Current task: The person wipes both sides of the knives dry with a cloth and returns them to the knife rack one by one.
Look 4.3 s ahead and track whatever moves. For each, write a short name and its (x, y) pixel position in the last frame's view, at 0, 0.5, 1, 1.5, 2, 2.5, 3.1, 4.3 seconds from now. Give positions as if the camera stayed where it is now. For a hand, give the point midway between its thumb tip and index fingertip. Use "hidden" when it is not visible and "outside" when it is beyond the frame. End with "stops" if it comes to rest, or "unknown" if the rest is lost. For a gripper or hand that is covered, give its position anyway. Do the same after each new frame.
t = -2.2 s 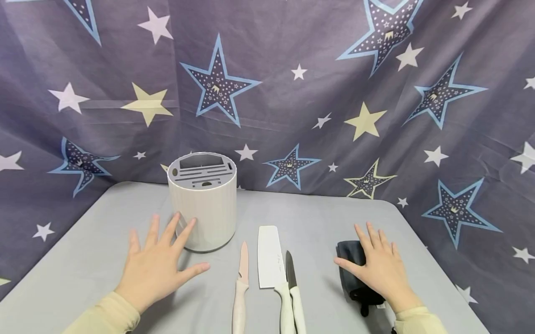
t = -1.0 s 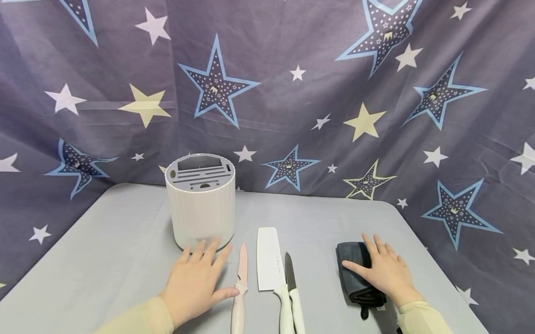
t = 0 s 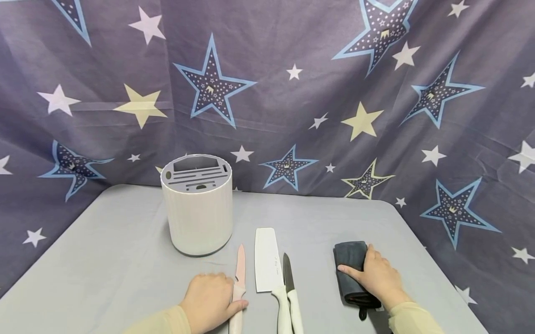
small pale pink knife: (239, 288) (240, 287) (237, 282) (228, 266) (235, 252) (238, 234) (249, 236) (258, 245)
folded dark gray cloth: (354, 274) (355, 274) (354, 274) (354, 271) (351, 257) (334, 231) (304, 234) (283, 248)
left hand: (230, 298) (231, 304) (226, 293) (216, 276) (218, 261) (224, 243) (235, 243) (247, 248)
right hand: (347, 254) (347, 259) (347, 258) (345, 257) (342, 239) (327, 213) (295, 217) (274, 230)

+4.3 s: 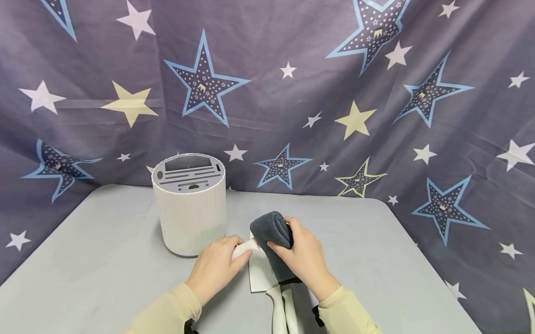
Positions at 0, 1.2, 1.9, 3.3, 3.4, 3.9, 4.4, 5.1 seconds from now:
folded dark gray cloth: (278, 248) (300, 237) (296, 239) (290, 242) (290, 242) (287, 243) (283, 245) (277, 249)
right hand: (269, 230) (291, 220) (287, 222) (282, 225) (281, 226) (279, 227) (276, 229) (269, 232)

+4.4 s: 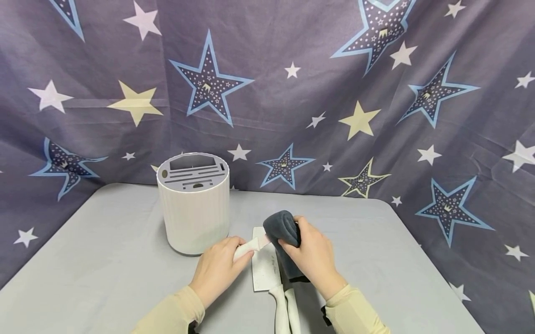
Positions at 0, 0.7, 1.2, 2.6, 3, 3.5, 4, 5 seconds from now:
folded dark gray cloth: (287, 245) (280, 248) (278, 250) (293, 240) (297, 239) (304, 236) (307, 235) (300, 234)
right hand: (279, 229) (272, 232) (269, 233) (286, 224) (290, 222) (297, 218) stops

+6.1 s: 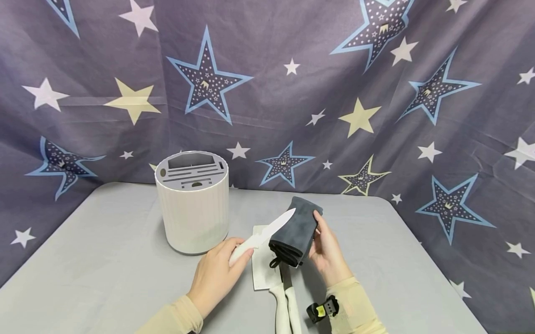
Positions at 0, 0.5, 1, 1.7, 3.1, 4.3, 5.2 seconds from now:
folded dark gray cloth: (295, 232) (293, 234) (289, 236) (282, 241) (276, 247) (288, 239) (303, 232)
right hand: (304, 212) (304, 212) (300, 213) (291, 216) (281, 225) (293, 219) (310, 213)

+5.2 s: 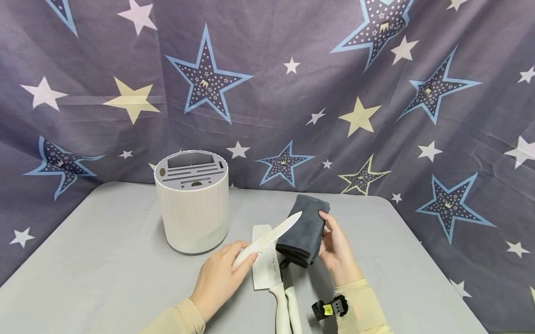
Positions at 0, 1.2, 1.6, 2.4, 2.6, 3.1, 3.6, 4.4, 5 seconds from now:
folded dark gray cloth: (303, 231) (299, 233) (294, 236) (285, 240) (284, 242) (281, 244) (286, 242) (295, 235) (305, 231)
right hand: (310, 213) (307, 215) (301, 216) (291, 221) (290, 223) (287, 224) (292, 221) (304, 217) (313, 212)

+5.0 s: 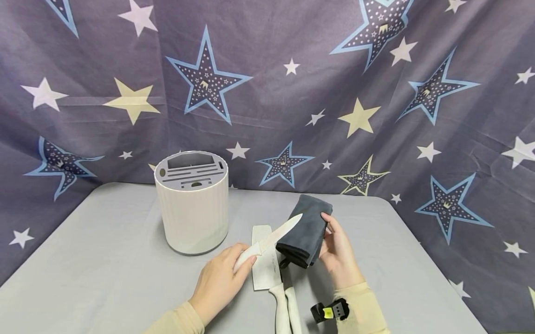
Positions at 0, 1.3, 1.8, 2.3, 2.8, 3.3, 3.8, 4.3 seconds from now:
folded dark gray cloth: (304, 231) (317, 224) (308, 228) (296, 240) (291, 244) (282, 248) stops
left hand: (247, 254) (249, 259) (249, 250) (250, 251) (253, 250) (258, 247) stops
right hand: (313, 213) (324, 207) (316, 209) (298, 217) (288, 221) (277, 224) (273, 225) (272, 227)

